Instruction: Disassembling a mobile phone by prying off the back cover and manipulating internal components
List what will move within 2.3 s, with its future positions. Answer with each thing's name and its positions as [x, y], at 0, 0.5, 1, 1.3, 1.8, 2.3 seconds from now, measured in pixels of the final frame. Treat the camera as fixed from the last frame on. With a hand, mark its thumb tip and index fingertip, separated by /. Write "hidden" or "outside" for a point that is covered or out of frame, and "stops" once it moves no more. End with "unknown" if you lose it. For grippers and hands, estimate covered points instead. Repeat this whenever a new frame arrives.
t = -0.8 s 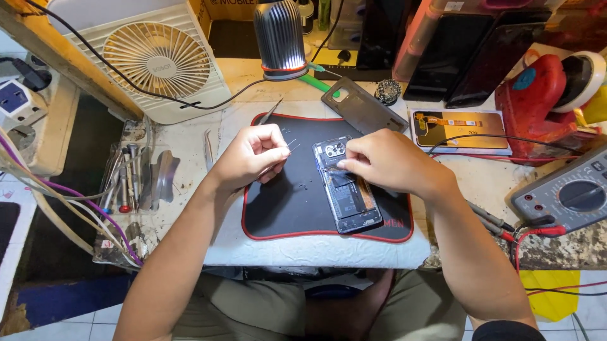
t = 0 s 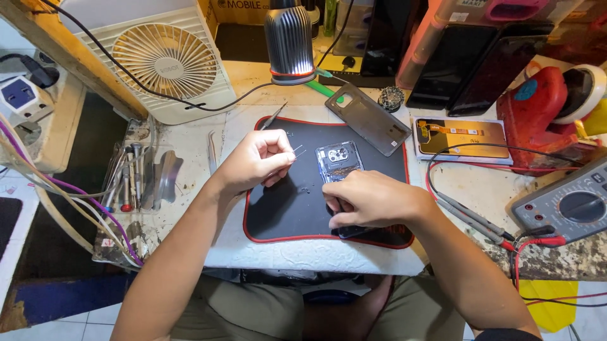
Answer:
right hand: [331, 225]/[337, 213] [332, 226]/[340, 213] [322, 208]/[333, 200] [324, 184]/[305, 180] [317, 179]/[323, 183] [306, 187]/[313, 189]

